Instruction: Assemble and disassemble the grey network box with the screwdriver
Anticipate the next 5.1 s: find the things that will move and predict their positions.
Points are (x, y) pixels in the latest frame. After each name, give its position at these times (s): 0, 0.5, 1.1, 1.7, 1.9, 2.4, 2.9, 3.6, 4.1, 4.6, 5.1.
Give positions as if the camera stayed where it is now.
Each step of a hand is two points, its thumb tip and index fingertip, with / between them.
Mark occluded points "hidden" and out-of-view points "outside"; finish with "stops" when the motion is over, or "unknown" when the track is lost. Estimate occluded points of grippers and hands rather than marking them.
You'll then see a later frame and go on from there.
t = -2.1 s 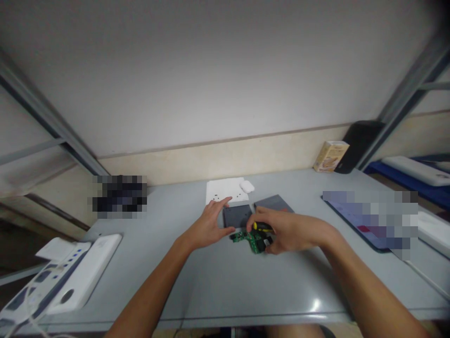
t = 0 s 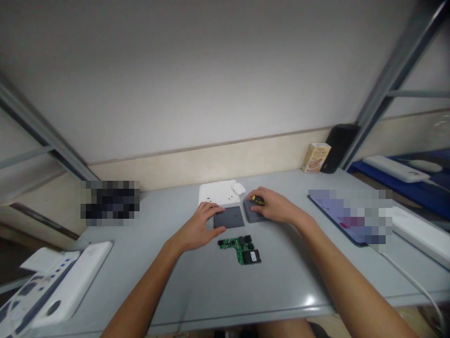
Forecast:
left hand: (224, 229)/(227, 211) (222, 230)/(225, 207) (221, 233)/(223, 204) (220, 233)/(222, 204) (220, 233)/(222, 204) (220, 234)/(221, 205) (220, 235)/(221, 205) (220, 232)/(220, 205) (220, 231)/(218, 207) (219, 229)/(218, 208) (219, 232)/(218, 204)
right hand: (254, 208)/(247, 201) (254, 207)/(248, 201) (253, 206)/(247, 201) (252, 204)/(248, 199) (252, 203)/(249, 198) (250, 201)/(245, 198) (245, 207)/(240, 206) (248, 198)/(244, 198) (249, 197)/(244, 195) stops

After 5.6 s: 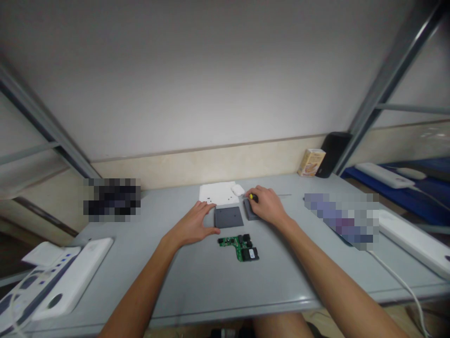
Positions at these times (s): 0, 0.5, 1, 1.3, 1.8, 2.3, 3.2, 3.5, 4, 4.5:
black and yellow screwdriver: (257, 198) (257, 197) (256, 198) (256, 198) (255, 199) (255, 200) (255, 201) (255, 200) (255, 198) (262, 246)
right hand: (251, 196)/(247, 197) (250, 198)/(246, 197) (250, 199)/(245, 197) (250, 199)/(245, 198) (250, 200)/(244, 198) (250, 201)/(244, 199) (250, 202)/(242, 200) (250, 201)/(244, 200) (248, 200)/(240, 199) (252, 263)/(243, 245)

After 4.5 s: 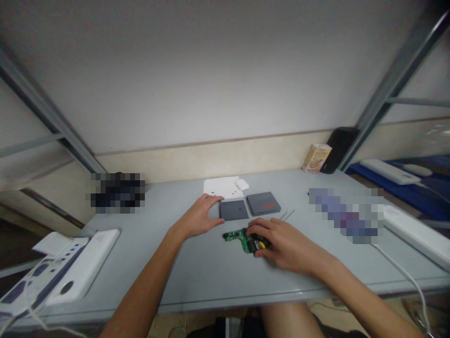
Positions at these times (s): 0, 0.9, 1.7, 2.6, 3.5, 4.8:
green circuit board: (247, 239) (236, 212) stops
black and yellow screwdriver: (269, 238) (254, 213) (254, 214) (252, 212) (254, 214) (250, 186)
left hand: (225, 221)/(225, 198) (221, 224)/(223, 197) (222, 225)/(223, 199) (222, 225)/(224, 204) (222, 226)/(224, 204) (218, 200)/(221, 199)
right hand: (258, 255)/(249, 238) (243, 222)/(241, 213) (241, 224)/(241, 215) (243, 219)/(240, 213) (243, 222)/(242, 216) (249, 181)/(250, 183)

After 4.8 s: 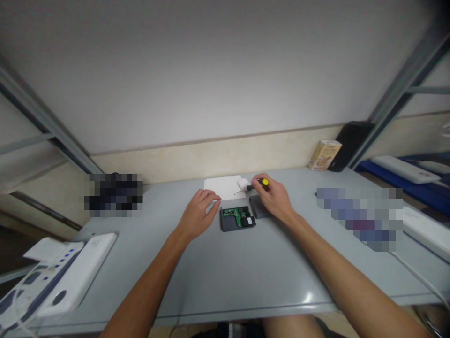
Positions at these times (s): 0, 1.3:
left hand: (219, 202)/(222, 201) (226, 193)/(227, 193)
right hand: (252, 182)/(253, 183) (271, 169)/(263, 176)

